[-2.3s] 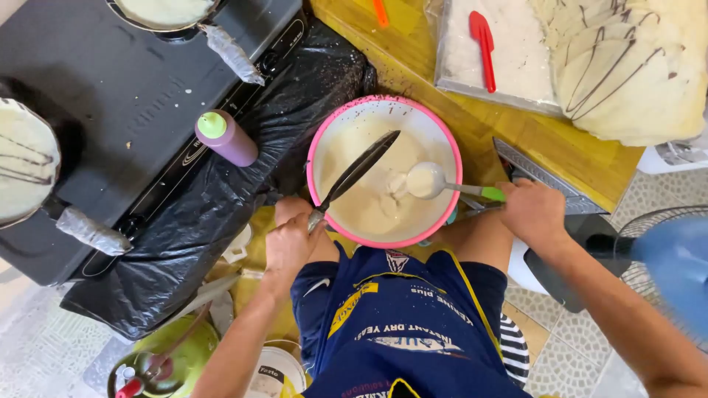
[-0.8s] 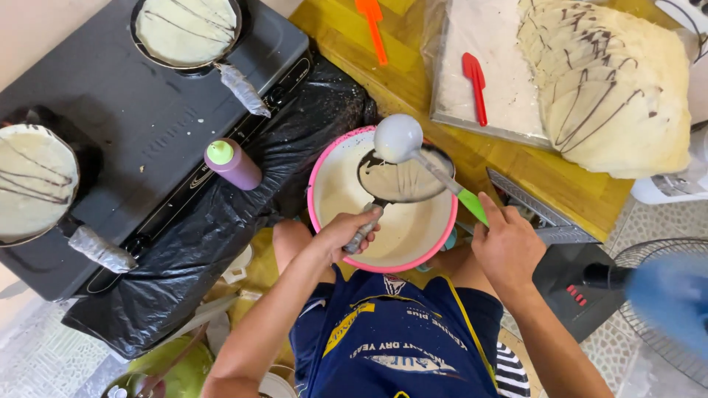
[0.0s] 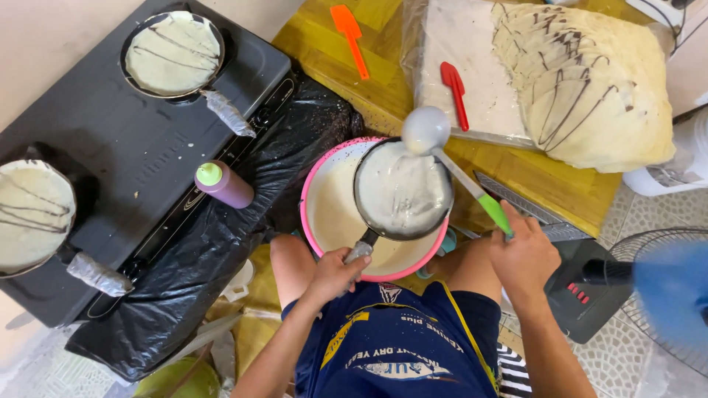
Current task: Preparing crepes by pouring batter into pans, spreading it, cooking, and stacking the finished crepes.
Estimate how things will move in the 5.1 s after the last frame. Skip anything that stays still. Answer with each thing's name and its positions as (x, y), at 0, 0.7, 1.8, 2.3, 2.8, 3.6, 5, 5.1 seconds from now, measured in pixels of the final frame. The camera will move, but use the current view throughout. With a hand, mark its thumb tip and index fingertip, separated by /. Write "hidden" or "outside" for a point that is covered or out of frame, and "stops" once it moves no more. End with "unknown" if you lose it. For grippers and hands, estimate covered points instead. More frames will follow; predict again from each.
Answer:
black frying pan with wrapped handle: (403, 189) (367, 212) (183, 51) (177, 49) (182, 46) stops
black frying pan with wrapped handle: (173, 53) (173, 53) outside outside outside outside (662, 34) (665, 40)
ladle with green handle: (462, 177) (412, 257) (423, 255) stops
crepe with chocolate stripes: (173, 53) (173, 53) outside (519, 5) (521, 50) (520, 24) stops
crepe with chocolate stripes: (403, 189) hidden (183, 51) (177, 48) (182, 46) stops
left hand: (367, 258)/(362, 263) (319, 261)/(322, 270) (236, 118)/(247, 130) (208, 104)/(223, 110) (272, 215)/(309, 223) (441, 143)/(426, 126) (573, 114)/(572, 82) (579, 116)/(574, 90)
right hand: (497, 231)/(504, 203) (408, 277)/(415, 262) (309, 59)/(289, 62) (528, 92)/(528, 101) (562, 78)/(571, 42) (493, 60)/(506, 60) (592, 106)/(595, 99) (594, 102)/(597, 97)

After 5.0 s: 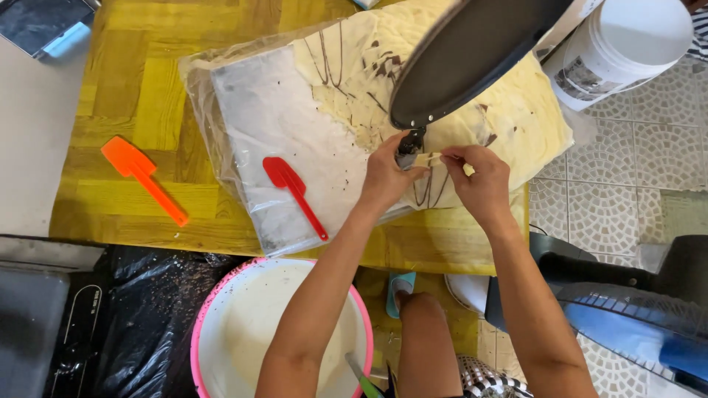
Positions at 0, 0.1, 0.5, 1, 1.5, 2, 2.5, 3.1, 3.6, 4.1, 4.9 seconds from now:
black frying pan with wrapped handle: (476, 53) (485, 57) (450, 41) (429, 47) (447, 38) (402, 32) (405, 34) outside outside outside outside
purple squeeze bottle with green cap: hidden hidden hidden hidden hidden hidden hidden hidden (169, 379) outside outside
crepe with chocolate stripes: (439, 180) (439, 181) (441, 173) (439, 172) (436, 173) (444, 167) (428, 168) (433, 198) stops
left hand: (429, 172)/(411, 132) (438, 170)/(419, 138) (423, 146)/(421, 137) (418, 153)/(413, 141) (413, 150)/(417, 144) (410, 142)/(408, 135) (412, 134)/(398, 130) outside outside outside outside
right hand: (444, 157)/(443, 153) (445, 153)/(444, 148) (451, 144)/(450, 136) (452, 139)/(456, 129) (443, 172)/(473, 164) (480, 147)/(484, 140) (448, 130)/(450, 118) outside (163, 375)/(160, 356) outside/(335, 392) outside

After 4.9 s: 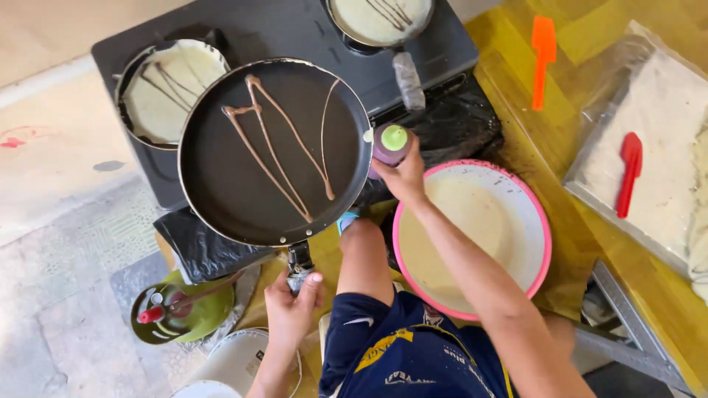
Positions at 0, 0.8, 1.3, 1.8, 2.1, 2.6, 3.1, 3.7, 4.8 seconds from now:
black frying pan with wrapped handle: (275, 151) (569, 265) (548, 261) (475, 244) (485, 237) (484, 210) (514, 190) (602, 295) (520, 272)
ladle with green handle: (497, 310) (497, 310) (493, 310) (539, 295) (536, 294) (554, 246) (550, 262) (567, 278) (500, 313)
purple squeeze bottle with green cap: (389, 148) (362, 147) stops
left hand: (319, 272)/(312, 299) (431, 310)/(419, 321) (433, 302)/(408, 313) (390, 265)/(365, 263) (412, 254)/(389, 277) (420, 238)/(408, 257) (456, 252)/(455, 267) (471, 310)/(451, 311) (396, 262)/(395, 266)
right hand: (371, 161)/(401, 130) outside (487, 318)/(514, 304) (573, 317)/(579, 328) (599, 360)/(581, 320) (587, 308)/(590, 282) (584, 335)/(588, 309) (576, 339)/(589, 319) (503, 333)/(505, 338)

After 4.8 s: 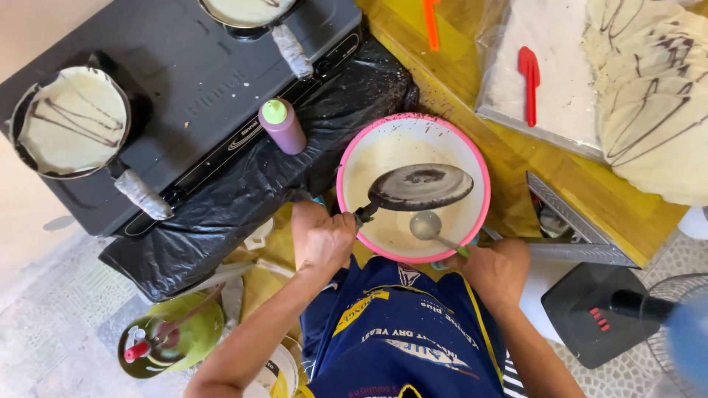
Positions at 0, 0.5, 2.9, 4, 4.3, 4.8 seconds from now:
black frying pan with wrapped handle: (420, 187) (408, 177) (96, 129) stops
black frying pan with wrapped handle: (71, 122) (71, 122) outside (414, 194) (454, 200) (293, 147)
ladle with green handle: (445, 241) hidden (465, 253) stops
purple squeeze bottle with green cap: (282, 126) (282, 126) (282, 126) (470, 221) (520, 248) (416, 144)
left hand: (342, 223)/(344, 228) (362, 229)/(356, 232) (398, 168)/(389, 143) (386, 261)/(377, 277) (421, 264)/(409, 279) (315, 247)/(301, 231)
right hand: (457, 260)/(463, 264) (418, 248)/(426, 223) (515, 97)/(478, 116) (439, 230)/(458, 193) (484, 253)/(507, 226) (397, 143)/(413, 116)

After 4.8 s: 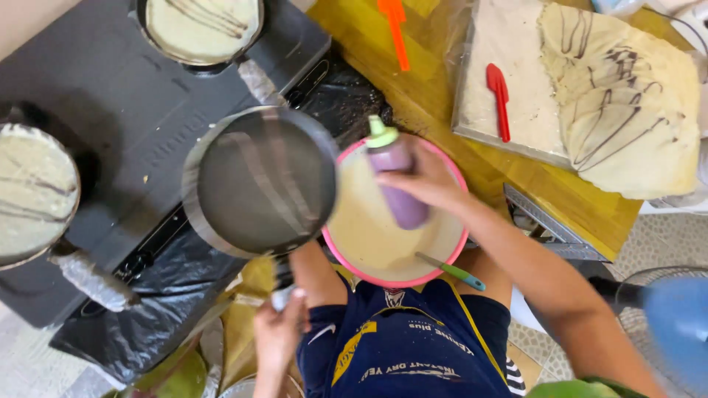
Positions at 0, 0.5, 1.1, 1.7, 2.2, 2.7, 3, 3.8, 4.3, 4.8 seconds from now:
black frying pan with wrapped handle: (261, 182) (205, 222) (373, 206) (382, 188) (367, 181) (416, 173) (423, 207) (459, 194) (400, 192) (404, 203)
ladle with green handle: (445, 268) (456, 253) (469, 234) (448, 211) (443, 178) (449, 202) (460, 211) (480, 196) (479, 226) (434, 262)
purple squeeze bottle with green cap: (396, 177) (329, 173) (260, 169) stops
left hand: (301, 293)/(283, 277) (276, 337)/(280, 321) (346, 272)/(325, 276) (356, 240)/(351, 261) (352, 249)/(362, 269) (391, 231)/(391, 252) (401, 252)/(389, 269) (429, 285)/(424, 294) (361, 259)/(340, 262) (352, 256)/(336, 267)
right hand: (378, 179)/(389, 147) (345, 237)/(351, 203) (507, 246)/(504, 247) (509, 242)/(495, 225) (500, 218)/(489, 197) (508, 251)/(499, 226) (503, 255)/(502, 231) (543, 250)/(530, 226) (513, 264)/(512, 246) (449, 280)/(448, 272)

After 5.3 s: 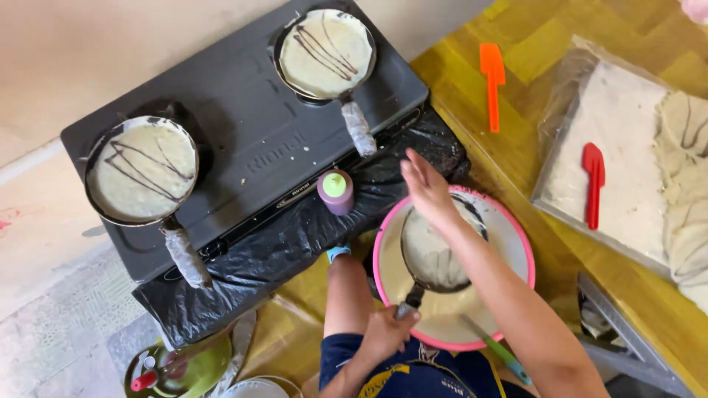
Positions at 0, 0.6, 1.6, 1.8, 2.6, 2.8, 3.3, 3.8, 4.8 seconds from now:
black frying pan with wrapped handle: (325, 53) (503, 23) outside outside (198, 226) (214, 233) (496, 299) (525, 306) (384, 253)
black frying pan with wrapped handle: (444, 243) (328, 52) (327, 72) stops
ladle with green handle: (490, 343) (490, 343) (490, 343) (490, 343) (490, 343) (490, 343) (490, 343) (490, 343) (473, 330)
purple squeeze bottle with green cap: (336, 191) (336, 191) (336, 191) (336, 191) (336, 191) (346, 197) (553, 355) outside (336, 201)
crepe with chocolate stripes: (325, 53) (503, 20) (697, 158) outside stops
left hand: (417, 311)/(405, 326) (361, 110)/(374, 127) (377, 243)/(417, 250) (399, 258)/(417, 259) (267, 332)/(273, 349) (263, 342)/(275, 354) (440, 356)/(426, 367) (468, 362)/(450, 375) (357, 350)/(347, 365)
right hand: (407, 168)/(409, 151) (546, 159)/(514, 140) outside outside (336, 226)/(378, 180) (334, 210)/(356, 178) (523, 358)/(548, 312) (576, 393)/(600, 355) (480, 330)/(489, 318)

